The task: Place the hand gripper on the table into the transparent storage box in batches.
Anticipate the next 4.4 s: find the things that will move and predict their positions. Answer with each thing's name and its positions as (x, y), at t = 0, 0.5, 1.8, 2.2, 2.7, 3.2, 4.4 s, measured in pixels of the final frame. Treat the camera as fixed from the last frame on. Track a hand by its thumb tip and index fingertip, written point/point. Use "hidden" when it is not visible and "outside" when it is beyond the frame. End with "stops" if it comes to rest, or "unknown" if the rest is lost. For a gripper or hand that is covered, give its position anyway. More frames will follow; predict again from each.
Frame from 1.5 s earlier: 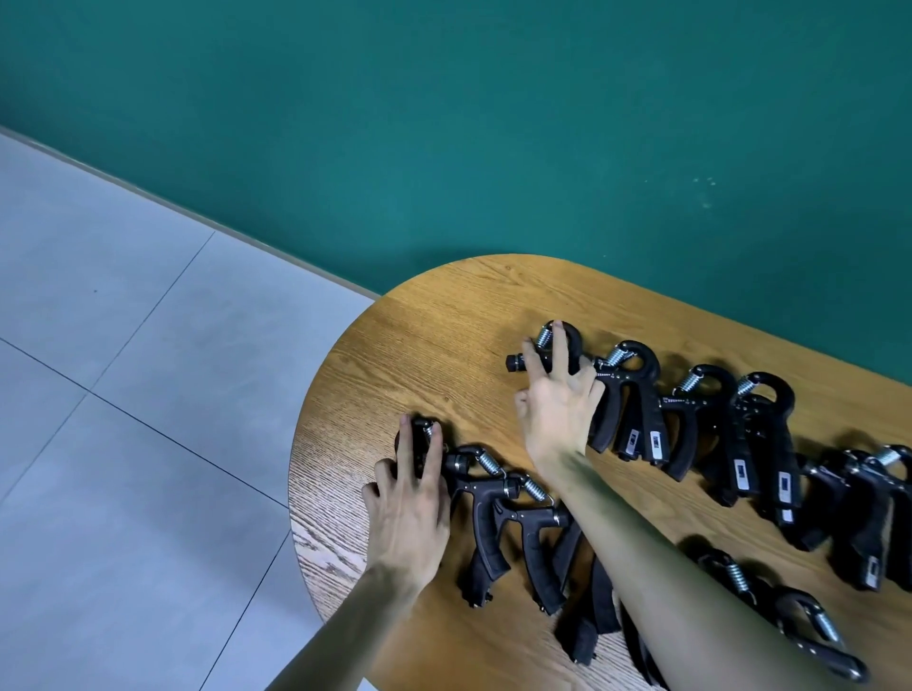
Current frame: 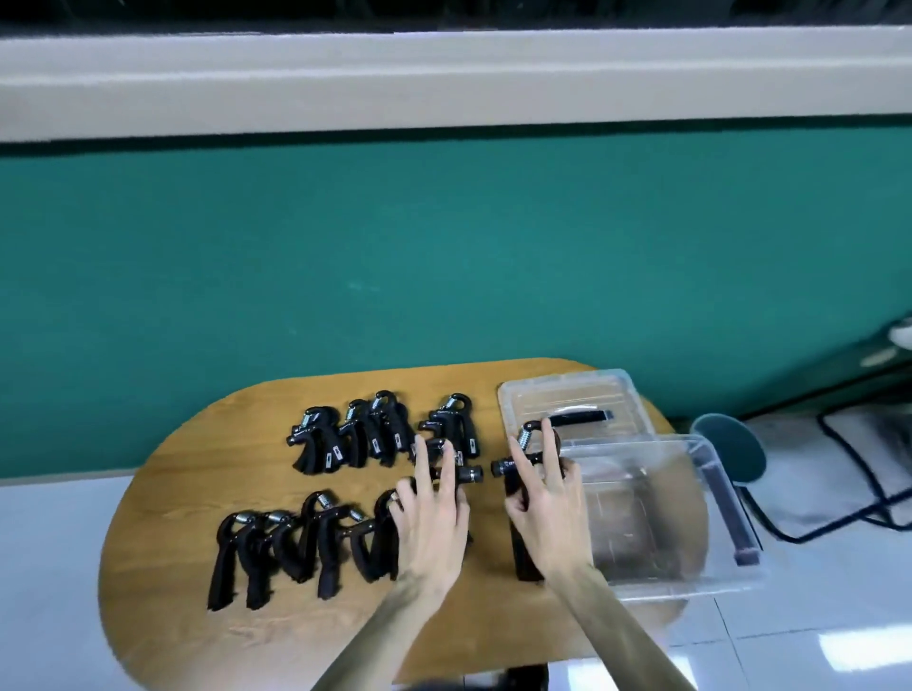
black hand gripper: (439, 480) (583, 493) (572, 510) stops
black hand gripper with counter: (534, 472) (662, 499) (627, 514) stops
left hand: (455, 494)/(440, 443) (604, 519)/(586, 462) (575, 531)/(572, 478) (592, 515)/(571, 480) (598, 508)/(587, 482) (444, 518)/(435, 495) (329, 511)/(309, 491)
right hand: (524, 502)/(515, 439) (651, 534)/(648, 473) (640, 544)/(614, 484) (625, 521)/(618, 479) (625, 482)/(628, 462) (498, 483)/(505, 465) (345, 458)/(356, 431)

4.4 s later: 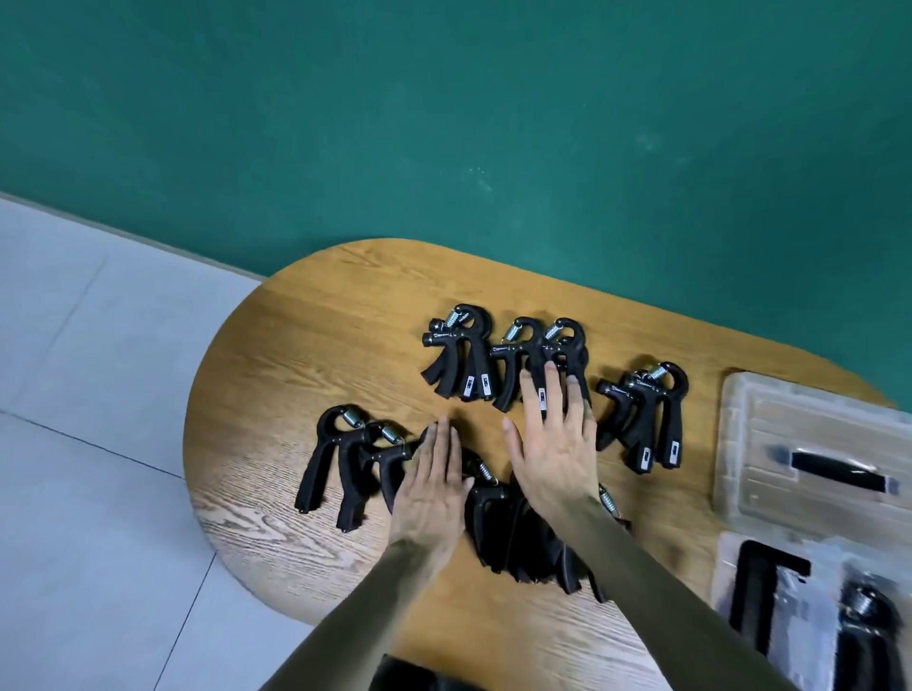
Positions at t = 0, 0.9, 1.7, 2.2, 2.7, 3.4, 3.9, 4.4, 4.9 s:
black hand gripper: (447, 470) (447, 470) (448, 462) (435, 467) (438, 487) (675, 621) outside (908, 676) (826, 626)
black hand gripper with counter: (520, 359) (520, 359) (529, 365) (541, 387) (580, 479) (839, 630) outside outside (911, 655)
left hand: (465, 470)/(442, 428) (477, 470)/(454, 419) (458, 478)/(448, 418) (451, 486)/(438, 423) (463, 499)/(446, 423) (692, 631)/(694, 543) outside outside (813, 638)/(825, 567)
right hand: (511, 416)/(532, 378) (482, 392)/(503, 348) (510, 403)/(509, 342) (525, 423)/(527, 354) (551, 534)/(578, 444) outside/(875, 601) outside outside (880, 674)/outside

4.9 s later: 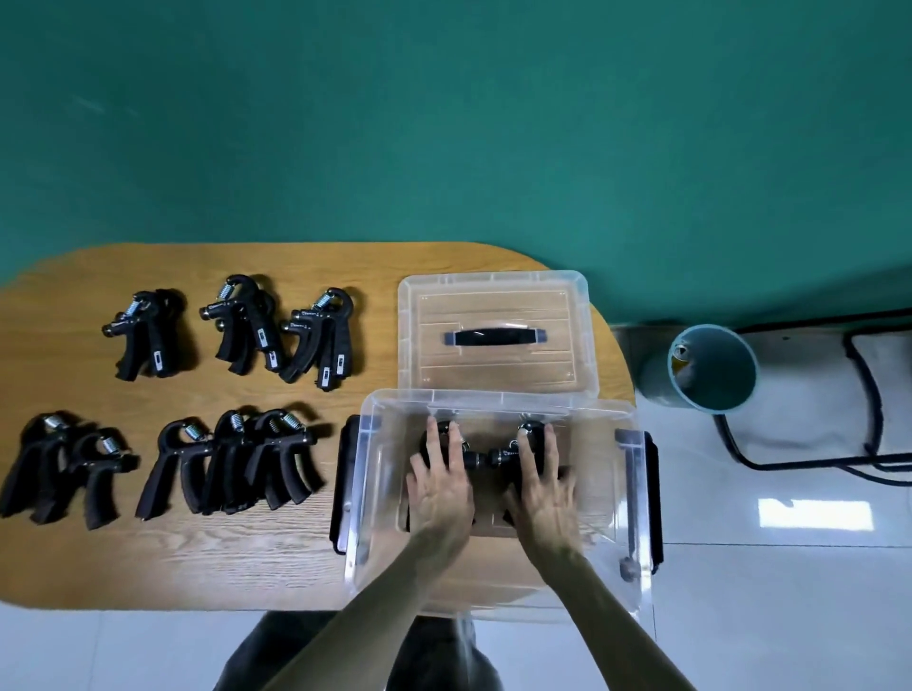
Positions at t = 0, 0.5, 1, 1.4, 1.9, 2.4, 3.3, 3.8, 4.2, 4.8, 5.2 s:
black hand gripper: (232, 456) (232, 456) (232, 456) (232, 456) (232, 456) (232, 456) (232, 456) (232, 456) (231, 450) (214, 470) (168, 495)
black hand gripper with counter: (328, 329) (328, 329) (328, 329) (328, 329) (328, 329) (328, 329) (328, 329) (319, 328) (309, 341) (287, 362) (263, 392)
left hand: (449, 476)/(446, 417) (449, 487)/(445, 423) (464, 467)/(440, 427) (413, 487)/(409, 453) (185, 509)/(194, 463) (156, 482)/(127, 428) unknown
right hand: (507, 487)/(526, 430) (519, 501)/(523, 431) (503, 474)/(517, 432) (457, 482)/(479, 442) (268, 510)/(297, 462) (223, 459)/(242, 420) (280, 357)/(300, 316) (290, 345)/(297, 294) (285, 364)/(286, 310) (265, 389)/(261, 329) (236, 422)/(235, 360)

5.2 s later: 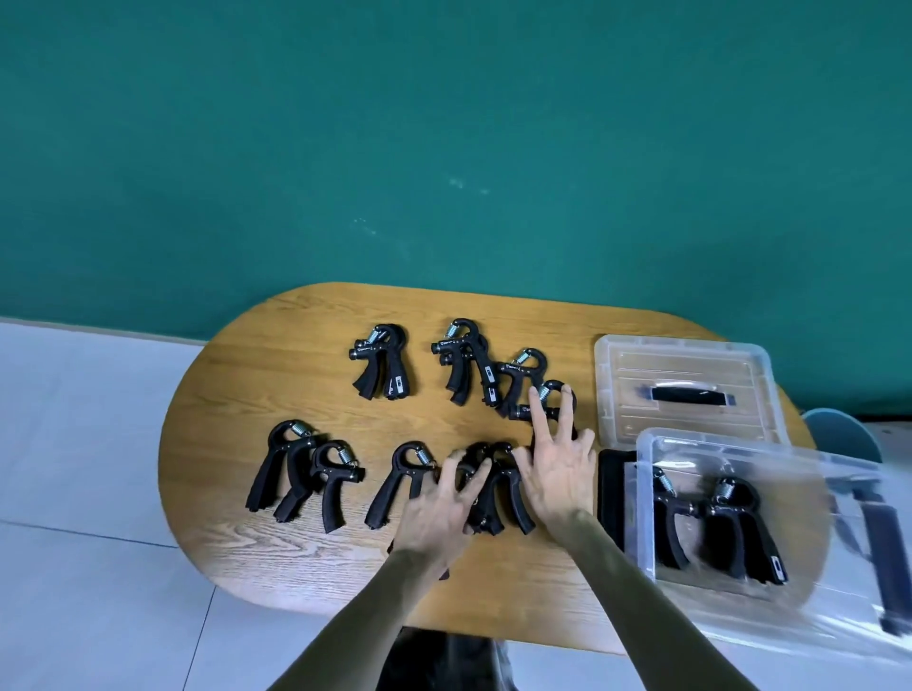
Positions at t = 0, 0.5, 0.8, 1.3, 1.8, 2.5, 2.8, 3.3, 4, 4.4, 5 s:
black hand gripper: (449, 503) (502, 495) (622, 478) (762, 543) (700, 520) (677, 510) stops
black hand gripper with counter: (553, 419) (606, 440) (720, 456) (838, 538) (781, 524) (749, 517) stops
left hand: (464, 516)/(484, 448) (518, 509)/(538, 434) (643, 485)/(660, 404) (788, 554)/(795, 471) (717, 538)/(715, 471) (680, 533)/(694, 467) (682, 517)/(684, 463) (717, 529)/(692, 477) (578, 507)/(559, 449) (487, 511)/(460, 458) (526, 494)/(501, 450)
right hand: (522, 444)/(541, 389) (582, 477)/(605, 414) (689, 492)/(718, 422) (818, 590)/(841, 513) (771, 549)/(779, 490) (746, 545)/(752, 487) (742, 554)/(750, 487) (764, 533)/(764, 494) (636, 500)/(634, 457) (544, 495)/(551, 455) (524, 426)/(525, 396)

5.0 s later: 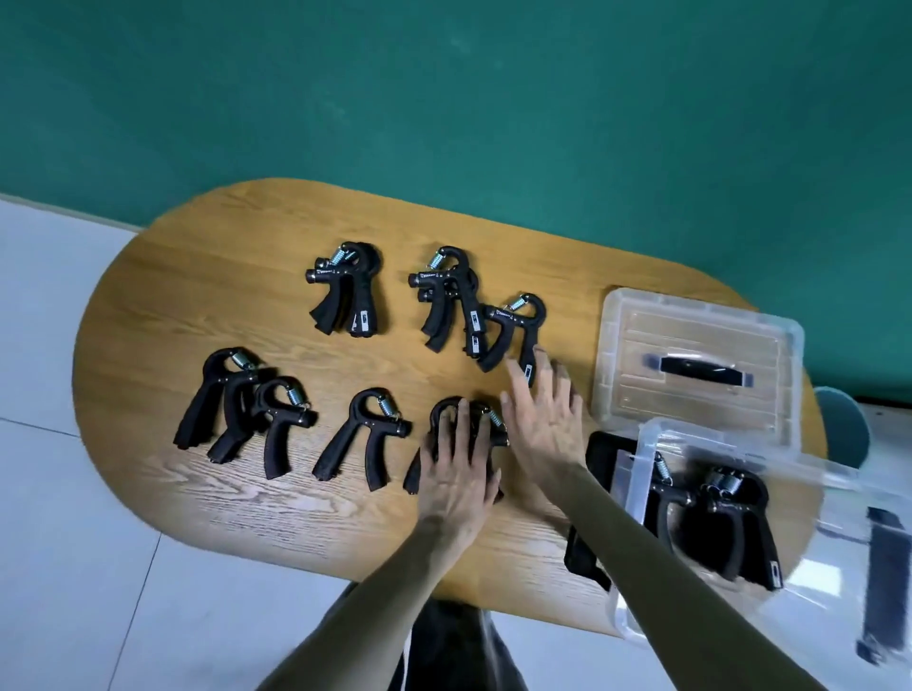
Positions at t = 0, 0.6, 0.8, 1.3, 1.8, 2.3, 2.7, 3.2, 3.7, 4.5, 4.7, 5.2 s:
black hand gripper: (476, 442) (476, 442) (476, 442) (476, 442) (476, 442) (457, 425) (468, 425) (619, 492) (708, 525) (663, 502) stops
black hand gripper with counter: (517, 331) (517, 331) (517, 331) (520, 328) (527, 336) (536, 366) (593, 405) (744, 495) (831, 551) (752, 519) stops
left hand: (498, 466)/(476, 413) (498, 469)/(489, 408) (494, 470)/(489, 407) (487, 470)/(483, 402) (481, 468)/(482, 398) (478, 446)/(468, 380) (495, 456)/(484, 376) (651, 526)/(657, 440) (732, 560)/(741, 480) (678, 523)/(679, 458) (677, 517)/(680, 454) (716, 530)/(695, 473)
right hand: (508, 393)/(514, 356) (481, 346)/(500, 305) (485, 343)/(499, 308) (491, 356)/(500, 306) (506, 358)/(505, 314) (510, 389)/(515, 331) (559, 443)/(576, 372) (692, 524)/(740, 460) (788, 573)/(823, 520) (729, 541)/(748, 489) (729, 541)/(748, 489) (782, 505)/(780, 480)

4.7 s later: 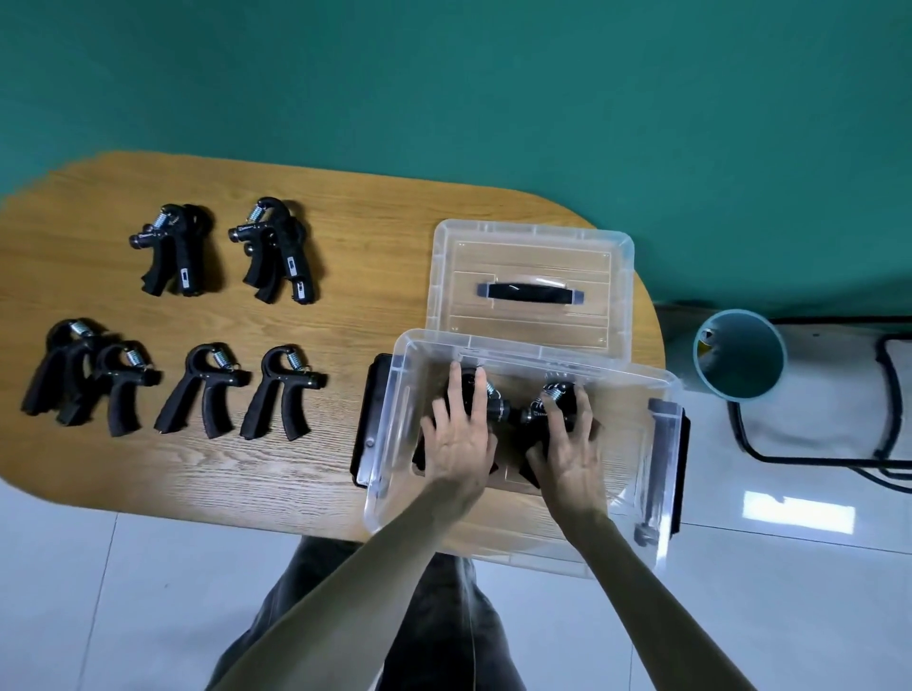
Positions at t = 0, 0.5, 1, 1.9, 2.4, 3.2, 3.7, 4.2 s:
black hand gripper: (282, 386) (282, 386) (282, 386) (282, 386) (282, 386) (282, 379) (269, 380) (198, 365)
black hand gripper with counter: (274, 245) (274, 245) (274, 245) (274, 245) (274, 245) (276, 245) (306, 267) (277, 296)
left hand: (484, 430)/(473, 367) (484, 431)/(470, 381) (353, 418)/(340, 361) (231, 408)/(216, 365) (294, 394)/(272, 356) (295, 397)/(269, 344) (279, 410)/(254, 341) (220, 387)/(175, 322)
right hand: (537, 448)/(549, 397) (530, 397)/(546, 378) (396, 332)/(420, 324) (228, 299)/(253, 273) (238, 258)/(241, 220) (269, 273)/(245, 230) (290, 296)/(270, 243) (252, 331)/(237, 266)

